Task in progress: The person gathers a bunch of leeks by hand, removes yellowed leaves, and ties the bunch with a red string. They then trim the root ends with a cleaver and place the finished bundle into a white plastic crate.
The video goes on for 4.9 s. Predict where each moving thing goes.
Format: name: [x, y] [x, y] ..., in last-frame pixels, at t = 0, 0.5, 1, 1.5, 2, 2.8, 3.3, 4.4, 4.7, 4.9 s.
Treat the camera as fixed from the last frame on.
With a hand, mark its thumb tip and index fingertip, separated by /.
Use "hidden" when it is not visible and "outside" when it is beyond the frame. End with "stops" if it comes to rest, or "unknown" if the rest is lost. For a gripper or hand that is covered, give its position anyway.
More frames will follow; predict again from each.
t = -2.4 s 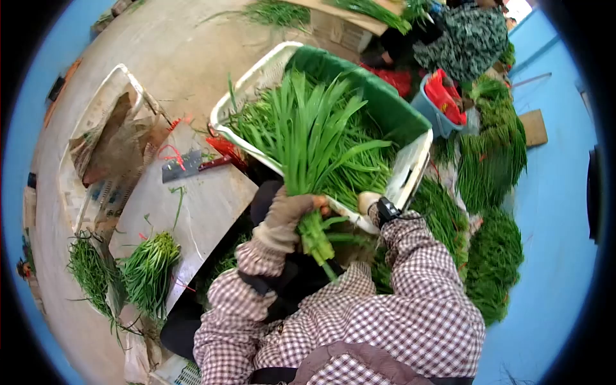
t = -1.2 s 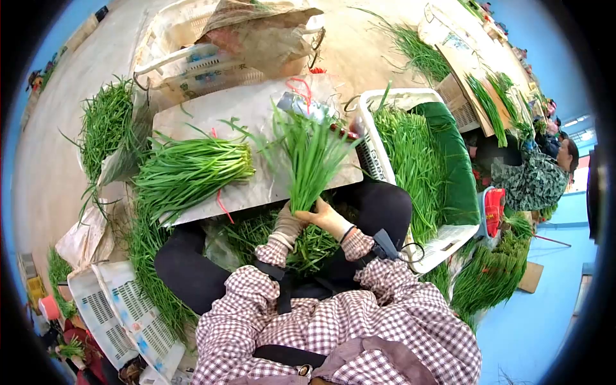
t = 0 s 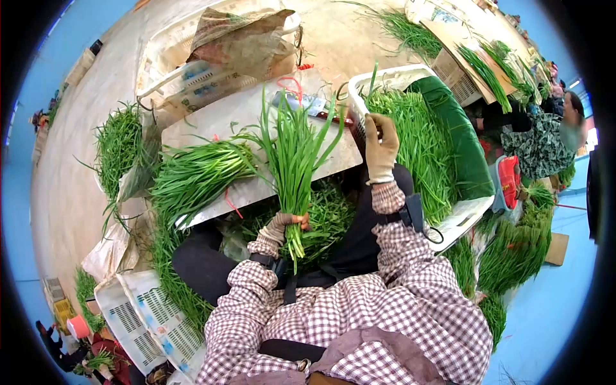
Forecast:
bunch of green leeks: [294, 178] [298, 179] [288, 176] [291, 155] [324, 159] [306, 98] [299, 101] [161, 196] [163, 208] [146, 203]
left hand: [298, 218]/[308, 209] [301, 220]/[305, 217] [283, 193]/[304, 195] [297, 166]/[304, 172] [291, 190]/[282, 174] [313, 146]/[279, 95] [311, 114]/[301, 98] [77, 196]/[82, 209] [83, 206]/[87, 216] [81, 211]/[84, 221]
right hand: [368, 120]/[370, 118] [353, 86]/[345, 87] [417, 178]/[405, 179] [407, 212]/[399, 221] [294, 170]/[284, 170] [283, 129]/[282, 110] [292, 138]/[295, 115] [274, 231]/[269, 177] [232, 219]/[218, 212] [277, 228]/[274, 231]

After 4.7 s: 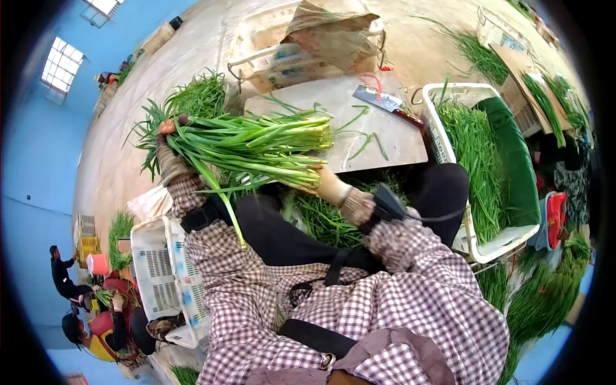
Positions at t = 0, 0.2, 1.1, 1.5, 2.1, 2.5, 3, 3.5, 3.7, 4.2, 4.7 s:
bunch of green leeks: [236, 146] [219, 142] [222, 122] [227, 127] [221, 207] [227, 212] [233, 219] [234, 225] [243, 227] [241, 217] [234, 205]
left hand: [159, 123]/[160, 133] [153, 131]/[154, 140] [156, 131]/[158, 128] [151, 121]/[159, 118] [162, 185]/[164, 185] [168, 194]/[169, 191] [170, 196]/[169, 191] [177, 198]/[175, 190] [177, 190]/[174, 186] [176, 195]/[176, 188] [168, 190]/[171, 185]
right hand: [297, 173]/[286, 165] [336, 196]/[331, 199] [281, 184]/[286, 150] [262, 170]/[268, 171] [308, 176]/[307, 166] [293, 195]/[294, 191] [295, 202]/[292, 194] [351, 206]/[350, 204] [305, 198]/[291, 190] [355, 214]/[357, 212] [338, 183]/[338, 187]

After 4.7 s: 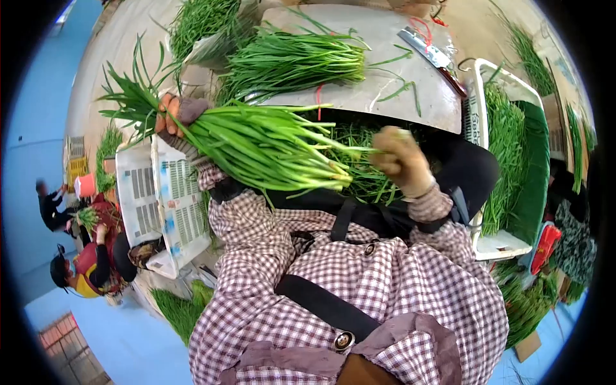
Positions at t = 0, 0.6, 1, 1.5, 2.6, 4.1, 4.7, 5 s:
bunch of green leeks: [245, 140] [247, 128] [250, 124] [253, 131] [254, 137] [278, 128] [266, 120] [264, 102]
left hand: [156, 118]/[162, 111] [166, 106]/[171, 101] [167, 104]/[171, 102] [168, 112]/[172, 105] [172, 114]/[175, 107] [213, 88]/[217, 93] [193, 103]/[194, 109] [193, 105]/[195, 107]
right hand: [389, 142]/[386, 147] [360, 172]/[357, 162] [352, 167]/[338, 148] [404, 197]/[396, 188] [380, 165]/[382, 160] [368, 147]/[360, 134] [385, 162]/[389, 159] [352, 148]/[343, 139]

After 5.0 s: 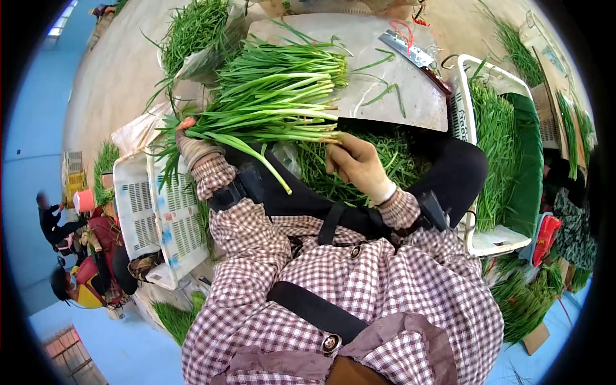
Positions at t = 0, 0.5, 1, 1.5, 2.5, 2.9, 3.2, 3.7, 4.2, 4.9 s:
bunch of green leeks: [250, 114] [265, 116] [250, 100] [246, 101] [266, 93] [245, 120] [247, 138] [255, 136] stops
left hand: [183, 120]/[185, 121] [193, 113]/[195, 118] [186, 121]/[190, 120] [183, 123]/[186, 125] [198, 117]/[203, 111] [198, 150]/[202, 143] [207, 169]/[210, 160] [214, 171]/[219, 161] [217, 171]/[218, 163] [216, 167]/[224, 159]
right hand: [331, 152]/[323, 144] [340, 139]/[330, 135] [339, 181]/[333, 164] [350, 196]/[341, 184] [285, 123]/[280, 123] [286, 151]/[278, 145] [284, 159]/[280, 152] [270, 153]/[275, 154] [321, 196]/[312, 200] [287, 181]/[267, 165]

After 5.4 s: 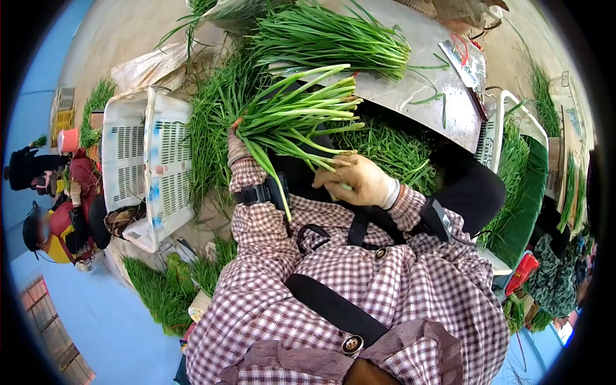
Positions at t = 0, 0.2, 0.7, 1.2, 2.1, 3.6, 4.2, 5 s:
bunch of green leeks: [287, 114] [290, 117] [290, 118] [289, 116] [291, 117] [291, 113] [283, 127] [258, 150]
left hand: [236, 119]/[247, 114] [235, 118]/[246, 114] [234, 117]/[244, 112] [232, 121]/[240, 116] [232, 121]/[238, 116] [232, 118]/[239, 116] [225, 121]/[232, 122] [183, 118]/[188, 115]
right hand: [333, 185]/[321, 181] [324, 165]/[318, 151] [325, 161]/[318, 146] [419, 199]/[416, 188] [327, 169]/[332, 150] [310, 155]/[313, 164] [408, 165]/[405, 166] [339, 192]/[332, 167]

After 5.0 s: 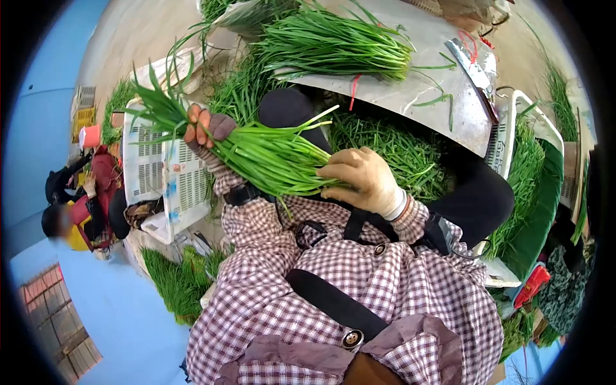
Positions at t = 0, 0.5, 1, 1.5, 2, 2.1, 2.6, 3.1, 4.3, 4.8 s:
bunch of green leeks: [252, 154] [323, 122] [474, 86] [455, 99] [450, 100] [456, 102] [455, 86] [448, 97] [458, 94] [470, 18]
left hand: [188, 126]/[192, 124] [267, 64]/[280, 57] [495, 43]/[487, 52] [434, 87]/[437, 96] [426, 59]/[436, 64] [435, 56]/[442, 65] [449, 106]/[451, 117] [441, 111]/[441, 125] [447, 119]/[450, 128] [466, 41]/[460, 48]
right hand: [330, 194]/[322, 170] [352, 189]/[360, 91] [451, 120]/[442, 101] [451, 105]/[443, 94] [447, 112]/[443, 105] [455, 109]/[448, 104] [451, 87]/[447, 88] [443, 139]/[445, 128] [471, 152]/[474, 145] [438, 106]/[450, 92]

